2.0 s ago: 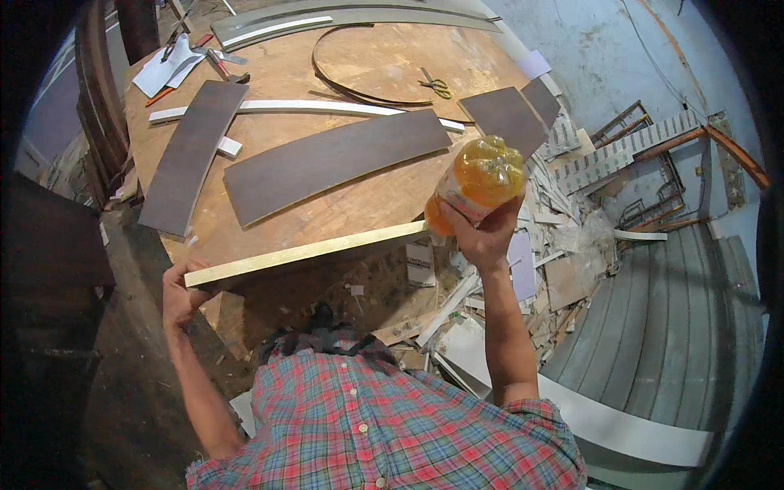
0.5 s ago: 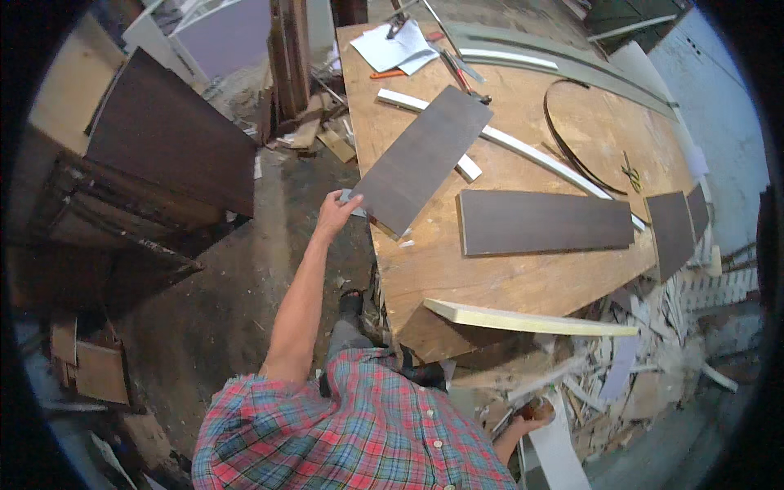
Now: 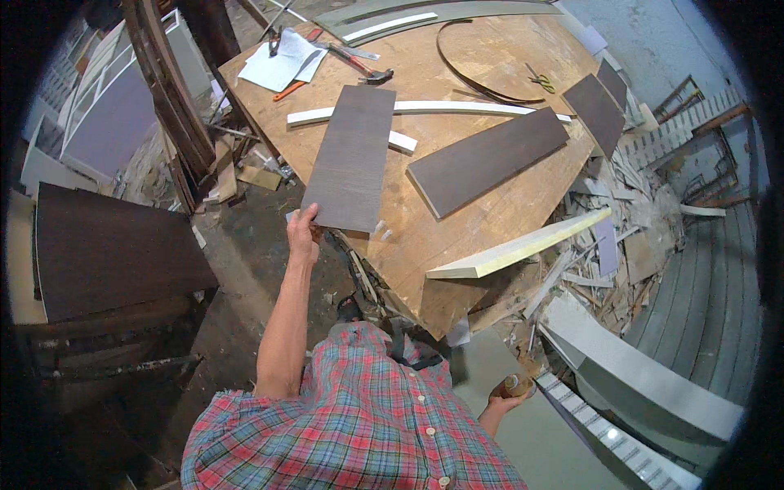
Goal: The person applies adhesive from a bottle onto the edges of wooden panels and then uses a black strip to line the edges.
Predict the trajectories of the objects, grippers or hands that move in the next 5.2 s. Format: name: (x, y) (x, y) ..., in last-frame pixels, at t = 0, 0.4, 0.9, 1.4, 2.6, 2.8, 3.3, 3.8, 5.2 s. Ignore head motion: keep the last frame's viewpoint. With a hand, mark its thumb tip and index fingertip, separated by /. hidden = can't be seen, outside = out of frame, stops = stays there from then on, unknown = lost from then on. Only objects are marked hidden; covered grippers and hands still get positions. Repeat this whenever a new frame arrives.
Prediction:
plastic bottle of amber adhesive: (516, 386) (503, 380) (475, 415) (411, 405) (371, 397) (353, 394) (349, 399) (354, 394) (354, 371)
brown panel with white printed back: (352, 156) (339, 152) (309, 176) (338, 184) (341, 175) (381, 138) (377, 136) (364, 121) (343, 212)
left hand: (316, 207)/(318, 203) (306, 195)/(307, 189) (198, 202)/(199, 191) (267, 130)/(279, 126) (332, 174)/(352, 166) (349, 100)/(361, 100) (372, 113)/(380, 131) (374, 110)/(374, 128) (324, 190)/(341, 187)
right hand: (531, 388)/(524, 378) (515, 385)/(509, 372) (490, 422)/(489, 408) (424, 417)/(429, 398) (380, 409)/(386, 394) (362, 406)/(367, 392) (355, 416)/(364, 401) (361, 410)/(371, 395) (358, 385)/(368, 373)

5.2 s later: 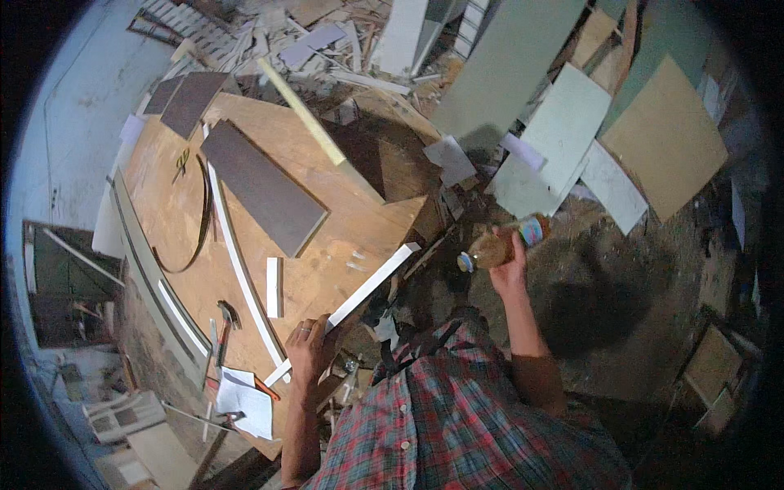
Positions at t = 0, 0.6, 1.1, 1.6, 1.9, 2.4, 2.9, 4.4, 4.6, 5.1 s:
plastic bottle of amber adhesive: (505, 243) (470, 212) (467, 228) (466, 216) (464, 223) (463, 223) (476, 198) (512, 204) (523, 200) (518, 222)
brown panel with white printed back: (352, 306) (347, 309) (344, 307) (346, 308) (347, 308) (347, 308) (338, 314) (277, 392) (305, 387) (328, 312)
left hand: (334, 332)/(326, 317) (325, 330)/(321, 315) (322, 329)/(319, 314) (322, 329)/(319, 314) (324, 330)/(320, 315) (322, 331)/(319, 315) (324, 327)/(321, 313) (231, 401)/(236, 397) (262, 403)/(267, 403) (286, 329)/(290, 332)
right hand: (517, 235)/(502, 227) (465, 213)/(463, 204) (463, 229)/(467, 224) (460, 216)/(461, 208) (457, 220)/(466, 214) (459, 221)/(464, 215) (474, 199)/(457, 187) (527, 191)/(510, 187) (537, 187)/(520, 182) (533, 211)/(515, 206)

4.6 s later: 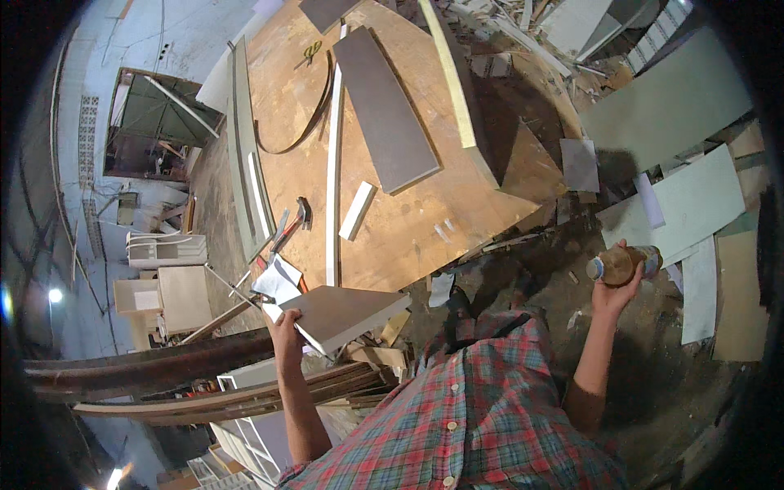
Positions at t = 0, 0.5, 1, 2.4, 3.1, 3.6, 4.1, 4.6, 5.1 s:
plastic bottle of amber adhesive: (622, 265) (607, 279) (605, 276) (582, 261) (575, 262) (574, 261) (587, 269) (587, 265) (587, 257)
brown panel with white printed back: (339, 315) (394, 264) (428, 245) (436, 240) (437, 238) (440, 238) (432, 236) stops
left hand: (294, 311)/(299, 313) (347, 263)/(350, 266) (398, 240)/(393, 241) (423, 248)/(426, 233) (421, 245)/(423, 230) stops
right hand: (641, 263)/(630, 245) (625, 279)/(613, 261) (621, 279)/(611, 260) (576, 257)/(583, 252) (572, 258)/(578, 253) (572, 256)/(580, 255) (576, 263)/(589, 251) (582, 261)/(590, 250) (581, 250)/(588, 239)

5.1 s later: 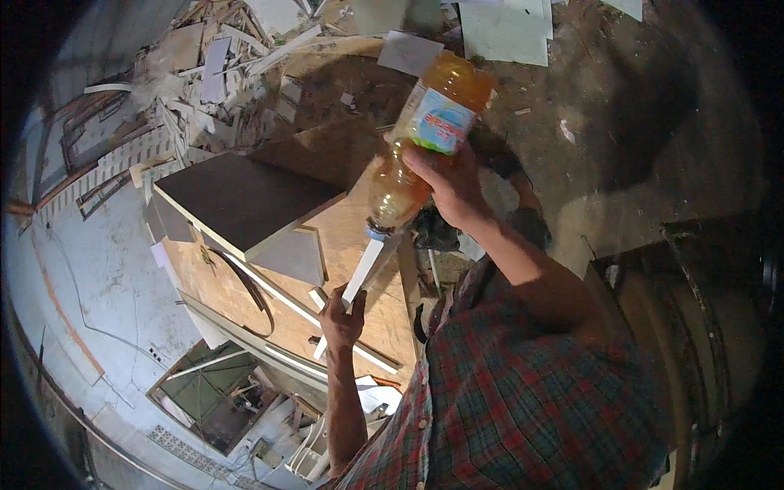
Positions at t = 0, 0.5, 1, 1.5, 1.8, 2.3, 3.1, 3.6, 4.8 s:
plastic bottle of amber adhesive: (428, 142) (443, 144) (465, 140) (570, 102) (441, 152) (268, 346) (281, 354) (290, 320) (331, 155)
brown panel with white printed back: (363, 277) (364, 272) (372, 263) (376, 279) (355, 284) (348, 303) (345, 301) (346, 300) (363, 275)
left hand: (363, 294)/(351, 286) (362, 294)/(350, 288) (364, 296)/(351, 287) (339, 340)/(329, 335) (338, 332)/(331, 326) (341, 327)/(331, 318) (344, 321)/(333, 311) (344, 322)/(332, 315) (346, 329)/(336, 327)
right hand: (409, 153)/(409, 131) (421, 160)/(427, 133) (456, 146)/(466, 131) (584, 83)/(559, 72) (443, 149)/(399, 101) (278, 356)/(254, 335) (299, 362)/(281, 351) (310, 326)/(280, 315) (335, 181)/(306, 125)

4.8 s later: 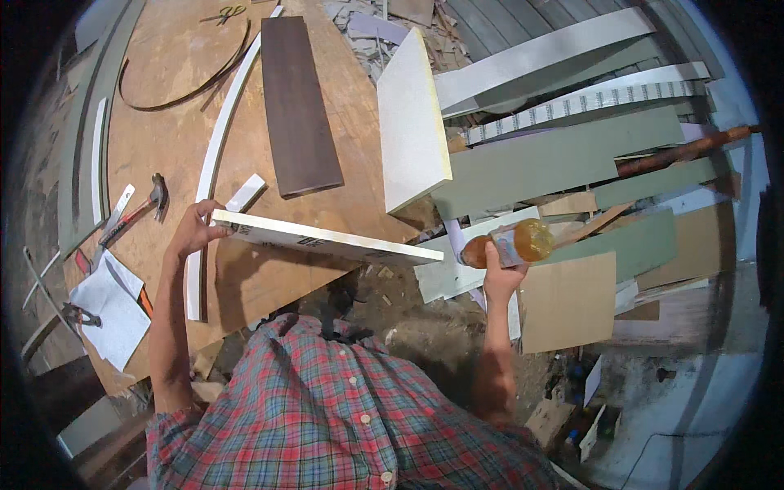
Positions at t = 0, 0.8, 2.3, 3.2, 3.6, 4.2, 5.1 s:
plastic bottle of amber adhesive: (506, 246) (519, 254) (516, 249) (423, 208) (453, 217) (283, 179) (274, 177)
left hand: (227, 234)/(224, 218) (229, 233)/(227, 217) (233, 232)/(230, 216) (238, 232)/(234, 215) (236, 233)/(232, 213) (243, 232)/(238, 212) (245, 234)/(241, 210)
right hand: (489, 245)/(516, 235) (506, 248)/(531, 242) (507, 240)/(524, 231) (401, 216)/(422, 184) (435, 222)/(461, 200) (267, 201)/(273, 162) (255, 199)/(262, 164)

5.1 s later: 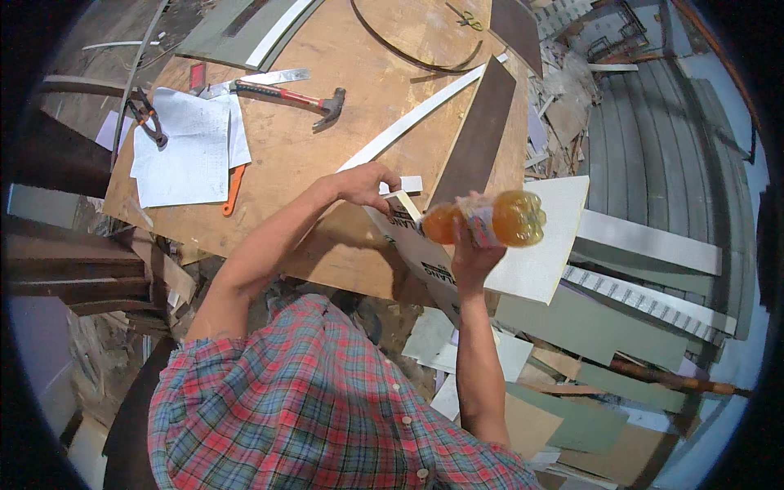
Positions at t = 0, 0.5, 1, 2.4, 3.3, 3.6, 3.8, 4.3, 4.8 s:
plastic bottle of amber adhesive: (483, 220) (478, 165) (477, 150) (471, 420) (464, 357) (440, 360) (424, 353) (252, 177) (290, 141)
brown panel with white printed back: (429, 260) (428, 255) (423, 254) (438, 273) stops
left hand: (386, 217)/(394, 194) (388, 216)/(396, 200) (385, 219)/(393, 201) (368, 210)/(383, 185) (416, 372)/(432, 347) (438, 378)/(445, 340) (423, 369)/(433, 336) (275, 183)/(253, 161) (303, 152)/(288, 135)
right hand: (455, 218)/(479, 201) (455, 160)/(471, 150) (446, 149)/(467, 140) (477, 417)/(478, 421) (462, 362)/(460, 349) (440, 354)/(426, 340) (428, 342)/(404, 330) (378, 349)/(377, 349) (370, 382)/(372, 383)

